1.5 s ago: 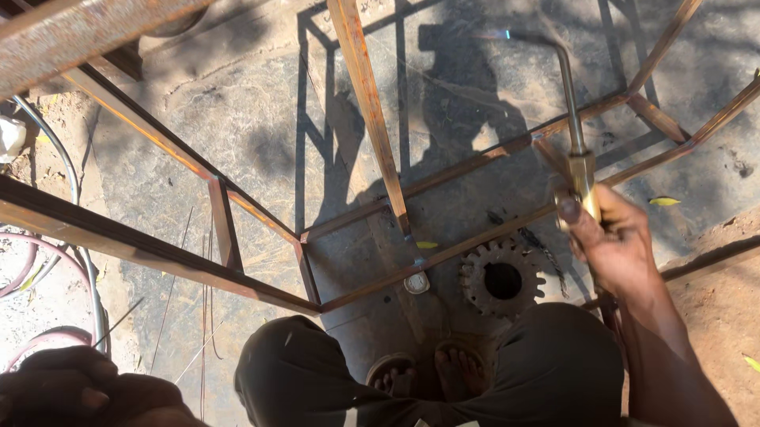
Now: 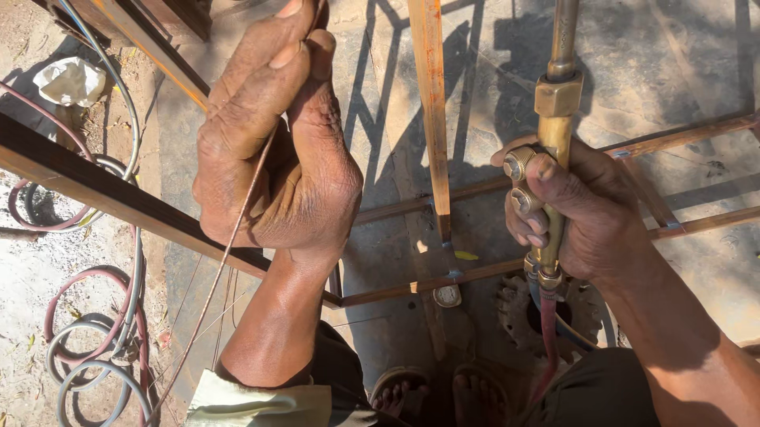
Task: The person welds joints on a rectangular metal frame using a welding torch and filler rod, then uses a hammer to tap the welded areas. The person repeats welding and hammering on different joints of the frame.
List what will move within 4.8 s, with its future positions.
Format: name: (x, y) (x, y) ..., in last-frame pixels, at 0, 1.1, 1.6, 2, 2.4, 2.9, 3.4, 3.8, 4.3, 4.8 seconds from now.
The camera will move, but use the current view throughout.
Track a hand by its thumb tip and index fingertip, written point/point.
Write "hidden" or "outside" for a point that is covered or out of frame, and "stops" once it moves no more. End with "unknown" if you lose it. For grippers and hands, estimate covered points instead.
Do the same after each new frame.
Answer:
brass gas welding torch: (556, 125) (525, 122) (517, 125) stops
thin filler rod: (237, 225) (271, 159) (269, 158) (267, 161) (267, 157) (264, 161) (259, 149) (259, 145) (259, 144) (253, 140)
left hand: (310, 75)/(287, 61) (308, 81)/(299, 69) (306, 78)/(292, 74) (301, 78)/(285, 73) (302, 77)/(288, 77) (302, 73)/(285, 72) (300, 72)/(279, 66) (300, 69)/(277, 60) (300, 65)/(280, 55) (296, 65)/(274, 56)
right hand: (550, 169)/(514, 169) (522, 167)/(479, 165) (515, 170)/(476, 168) (518, 173)/(479, 166) (511, 173)/(481, 173) (510, 176)/(480, 173) (511, 174)/(482, 176) (512, 177)/(480, 173) stops

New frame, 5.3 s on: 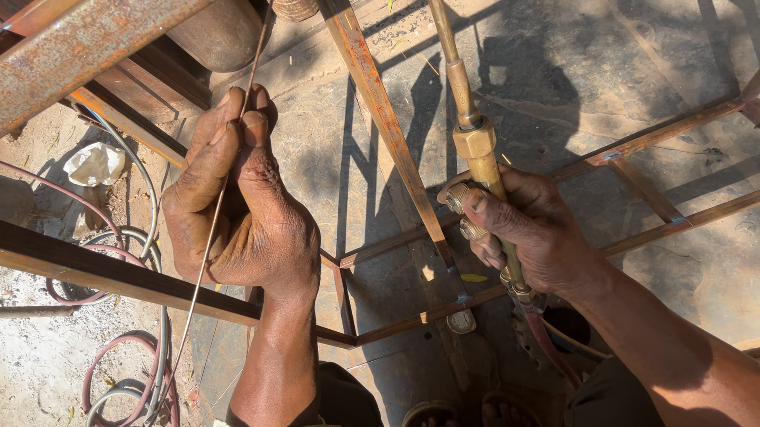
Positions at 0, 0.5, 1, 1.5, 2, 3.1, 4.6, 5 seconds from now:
brass gas welding torch: (477, 152) (476, 154) (476, 154) (473, 155) (474, 156) (474, 155) (472, 157) (513, 149)
thin filler rod: (220, 204) (218, 201) (217, 200) (219, 197) (219, 195) (220, 193) (220, 190) (220, 222)
left hand: (247, 140)/(227, 133) (243, 135)/(223, 128) (243, 135)/(226, 125) (245, 133)/(226, 125) (245, 128)/(225, 120) (248, 126)/(227, 116) (250, 120)/(229, 111) (256, 169)/(231, 169)
right hand: (479, 203)/(454, 200) (479, 206)/(454, 203) (479, 205)/(456, 202) (479, 205)/(464, 210) (479, 204)/(464, 214) (477, 203)/(457, 208) (478, 203)/(460, 210) (514, 193)/(487, 193)

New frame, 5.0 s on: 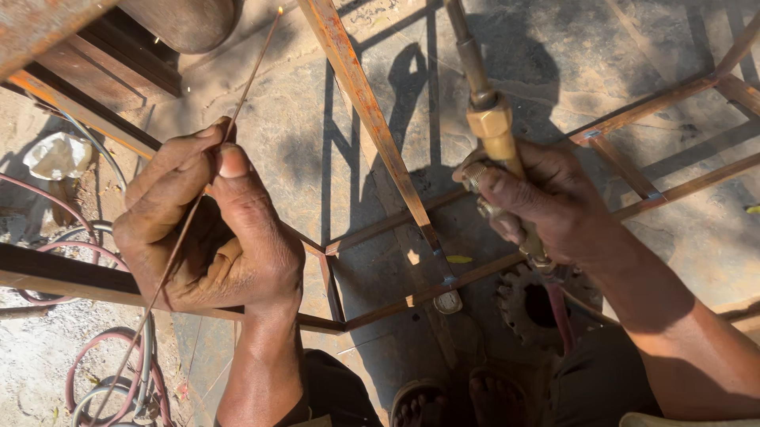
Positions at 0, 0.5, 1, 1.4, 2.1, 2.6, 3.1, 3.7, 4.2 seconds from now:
brass gas welding torch: (494, 130) (637, 147) (670, 160) (654, 148) (682, 160) (638, 179) (593, 207) (581, 240) (735, 324)
thin filler rod: (190, 217) (152, 303) (292, 228) (363, 191) (329, 83) hidden hidden (140, 260) (282, 300)
rusty rectangular metal frame: (374, 125) (374, 125) (374, 125) (374, 125) (360, 196) (262, 246) (258, 265) (241, 270) (276, 260)
left hand: (225, 160)/(199, 160) (183, 362)/(171, 343) (179, 422)/(177, 396) (368, 223)/(339, 201) (314, 97)/(283, 75) (165, 179)/(166, 170) (181, 233)/(181, 228) (159, 247)/(118, 247) (265, 346)/(268, 335)
right hand: (495, 175)/(468, 176) (616, 175)/(618, 177) (642, 190)/(648, 198) (631, 174)/(632, 187) (654, 187)/(653, 198) (624, 212)/(625, 213) (595, 248)/(591, 230) (576, 276)/(581, 279) (739, 371)/(749, 377)

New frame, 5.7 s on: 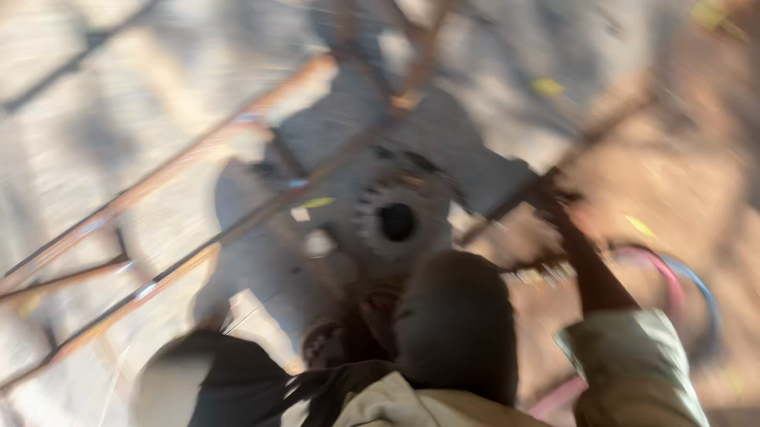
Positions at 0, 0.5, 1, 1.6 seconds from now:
loose rusty square metal tube: (564, 160) (523, 169) (458, 182) (210, 197)
left hand: (239, 322)/(238, 319) (182, 273)/(177, 263) (228, 196)/(214, 160) unknown

